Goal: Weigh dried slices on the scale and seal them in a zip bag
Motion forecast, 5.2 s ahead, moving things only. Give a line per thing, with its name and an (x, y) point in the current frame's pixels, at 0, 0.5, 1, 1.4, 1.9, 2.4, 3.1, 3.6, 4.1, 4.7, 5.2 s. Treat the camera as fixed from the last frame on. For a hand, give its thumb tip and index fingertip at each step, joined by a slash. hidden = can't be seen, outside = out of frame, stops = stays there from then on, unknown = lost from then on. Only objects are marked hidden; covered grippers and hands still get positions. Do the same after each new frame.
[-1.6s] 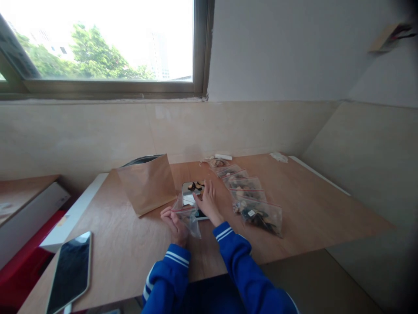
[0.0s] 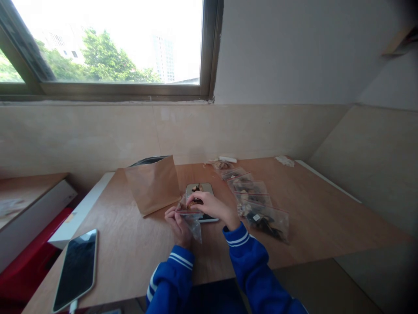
clear zip bag with red seal: (190, 220) (188, 218) (188, 220) (188, 218) (187, 218) (202, 225) (210, 230) (206, 229) (210, 230) stops
dried slices: (193, 199) (199, 190) (198, 189) (198, 185) (200, 205) (202, 230) (211, 233) (204, 234) (208, 235) stops
left hand: (177, 214)/(178, 214) (174, 215)/(176, 215) (172, 216)/(175, 214) (172, 215)/(175, 214) (170, 215)/(173, 215) (182, 220)/(178, 210) (193, 219)/(193, 222) (186, 219)/(191, 221) (188, 219)/(193, 221) (191, 220)/(191, 219) (193, 222)/(194, 221)
right hand: (193, 207)/(187, 208) (191, 188)/(187, 187) (197, 191)/(193, 190) (199, 184)/(194, 179) (203, 209)/(204, 199) (210, 224)/(210, 216) (225, 219)/(222, 218) (227, 216)/(221, 217) (231, 218)/(228, 217) (233, 218)/(231, 218) (234, 218)/(232, 217)

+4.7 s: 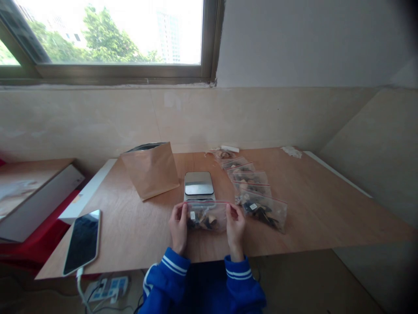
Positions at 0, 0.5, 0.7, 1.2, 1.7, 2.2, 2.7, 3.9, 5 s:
left hand: (186, 206)/(187, 205) (188, 208)/(189, 206) (190, 208)/(190, 207) (192, 208)/(191, 207) (191, 208)/(191, 206) (192, 208)/(193, 207) (192, 208)/(192, 207) (193, 211)/(194, 211) (197, 213)/(199, 214)
right hand: (228, 206)/(227, 206) (230, 206)/(228, 205) (225, 206)/(224, 205) (225, 206)/(223, 206) (222, 206)/(221, 202) (219, 205)/(217, 203) (222, 206)/(220, 205) (213, 208)/(210, 208) (206, 215)/(206, 218)

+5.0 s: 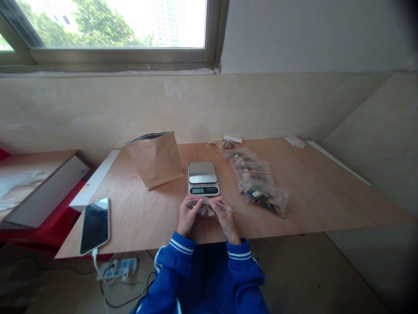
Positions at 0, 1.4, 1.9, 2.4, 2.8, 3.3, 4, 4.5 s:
clear zip bag with red seal: (206, 208) (205, 208) (203, 211) (202, 214) (202, 216) (198, 216) (197, 213) (219, 216)
dried slices: (206, 211) (205, 211) (203, 214) (201, 216) (202, 218) (197, 219) (194, 216) (220, 220)
left hand: (203, 200)/(204, 201) (199, 200)/(200, 192) (198, 201)/(197, 204) (192, 202)/(196, 207) (184, 203)/(194, 210) (176, 200)/(185, 209) (174, 196)/(178, 209) (195, 200)/(199, 201)
right hand: (211, 201)/(211, 204) (206, 199)/(205, 199) (203, 201)/(203, 205) (200, 200)/(200, 207) (204, 203)/(205, 210) (206, 202)/(207, 209) (218, 201)/(216, 208) (244, 200)/(243, 204)

